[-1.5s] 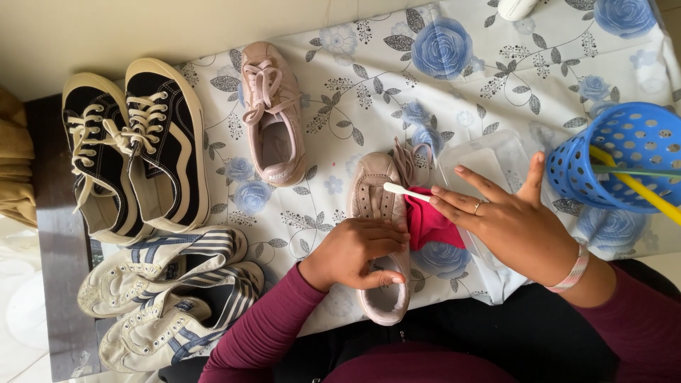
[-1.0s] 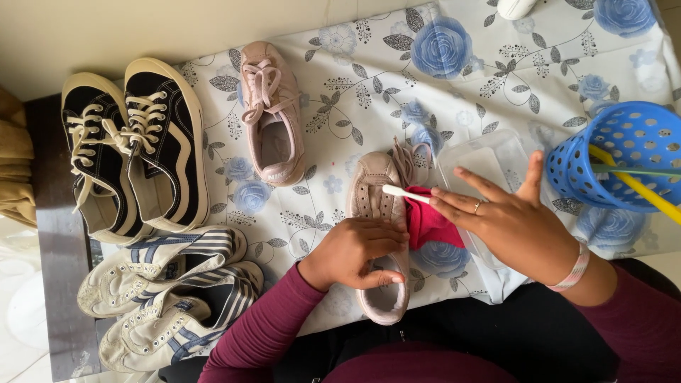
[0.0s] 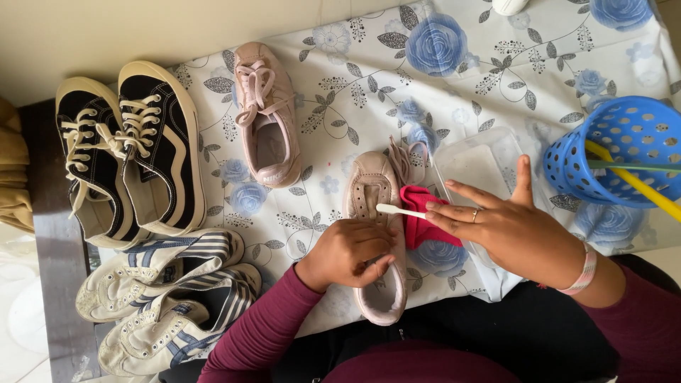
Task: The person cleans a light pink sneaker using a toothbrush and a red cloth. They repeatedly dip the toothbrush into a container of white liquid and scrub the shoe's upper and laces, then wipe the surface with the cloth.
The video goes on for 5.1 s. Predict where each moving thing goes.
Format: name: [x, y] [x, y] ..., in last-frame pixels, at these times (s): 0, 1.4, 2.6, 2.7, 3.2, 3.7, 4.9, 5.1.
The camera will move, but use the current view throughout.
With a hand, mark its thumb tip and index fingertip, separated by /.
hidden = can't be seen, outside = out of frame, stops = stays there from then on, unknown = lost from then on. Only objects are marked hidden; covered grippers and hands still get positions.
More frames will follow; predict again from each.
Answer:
white and yellow toothbrush: [422, 215] [423, 210] [484, 200] [480, 206] [482, 227] [479, 214] [490, 229] [490, 229]
red cloth: [427, 224] [427, 224] [427, 224] [427, 224] [427, 224] [427, 224] [403, 211] [418, 202]
left hand: [394, 257]/[390, 252] [396, 256]/[394, 248] [453, 245]/[456, 201] [435, 231]/[432, 191] [421, 229]/[417, 205] [412, 219]/[418, 214] [378, 192]/[379, 193] [369, 186]/[378, 183]
right hand: [499, 223]/[428, 217] [495, 220]/[426, 213] [510, 226]/[490, 198] [509, 227]/[488, 200] [498, 255]/[484, 224] [486, 234]/[483, 229] [418, 209]/[405, 193] [381, 228]/[372, 190]

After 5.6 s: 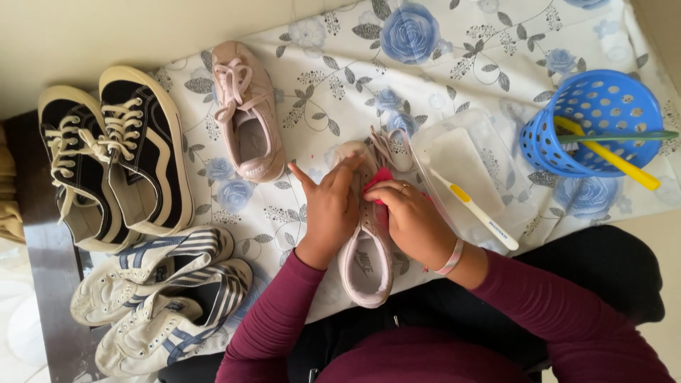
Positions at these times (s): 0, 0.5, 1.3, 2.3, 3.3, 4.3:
white and yellow toothbrush: [471, 205] [471, 205] [471, 205] [471, 205] [463, 191] [476, 187]
red cloth: [382, 194] [384, 183] [382, 183] [385, 190] [420, 207] [420, 207]
left hand: [348, 179]/[361, 162] [352, 180]/[364, 156] [353, 180]/[366, 156] [356, 179]/[367, 155] [454, 240]/[436, 179] [448, 225]/[432, 181]
right hand: [389, 203]/[368, 194] [386, 209]/[366, 201] [386, 212]/[363, 204] [405, 212]/[371, 206] [473, 212]/[477, 197] [499, 205]/[486, 193]

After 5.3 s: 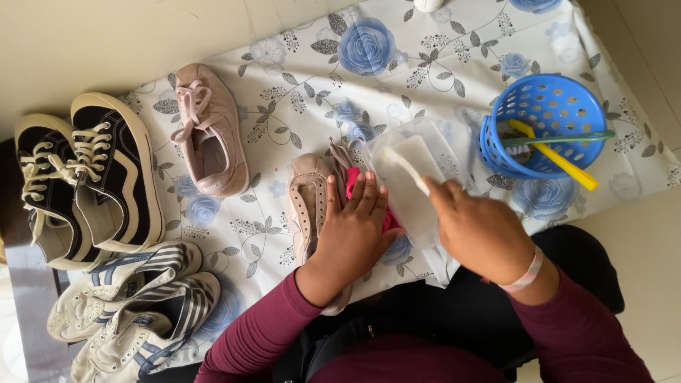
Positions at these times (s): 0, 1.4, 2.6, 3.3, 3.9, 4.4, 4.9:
white and yellow toothbrush: [424, 186] [410, 201] [338, 207] [319, 197] [330, 201] [332, 212] [334, 209]
left hand: [403, 233]/[385, 189] [402, 233]/[384, 189] [322, 252]/[291, 178] [320, 245]/[286, 176] [321, 249]/[292, 180] [323, 257]/[289, 178] [317, 248]/[289, 179]
right hand: [449, 215]/[424, 180] [438, 224]/[407, 189] [383, 207]/[347, 204] [376, 177]/[329, 194] [386, 188]/[337, 200] [391, 207]/[338, 214] [395, 200]/[342, 211]

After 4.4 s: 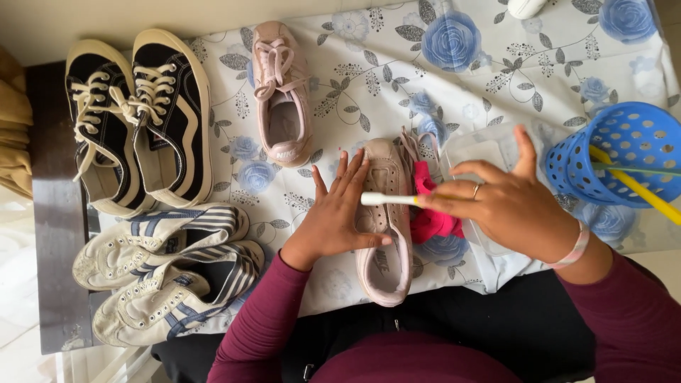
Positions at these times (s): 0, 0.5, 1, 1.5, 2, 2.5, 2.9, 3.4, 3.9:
white and yellow toothbrush: [417, 200] [418, 198] [418, 218] [420, 197] [417, 208] [420, 201] [414, 219] [418, 203] [415, 210]
left hand: [391, 245]/[368, 158] [389, 235]/[369, 159] [392, 240]/[367, 160] [393, 241]/[369, 160] [382, 234]/[368, 164] [383, 238]/[370, 164] stops
right hand: [470, 206]/[420, 203] [475, 200]/[423, 201] [474, 215]/[422, 220] [473, 196]/[422, 197] [481, 209]/[427, 211] [482, 202]/[426, 204] [476, 214]/[419, 220] [470, 203]/[422, 208] [473, 212]/[419, 215]

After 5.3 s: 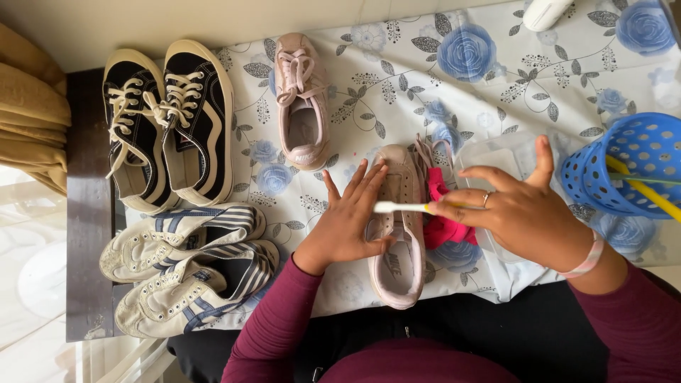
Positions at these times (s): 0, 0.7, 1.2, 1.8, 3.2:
white and yellow toothbrush: [429, 207] [427, 196] [427, 192] [426, 196] [427, 186]
left hand: [395, 242]/[384, 170] [397, 243]/[383, 167] [403, 250]/[379, 164] [405, 253]/[379, 165] [406, 258]/[376, 166]
right hand: [487, 206]/[431, 209] [480, 195]/[427, 197] [480, 201]/[432, 193] [485, 211]/[428, 195] [470, 205]/[430, 186]

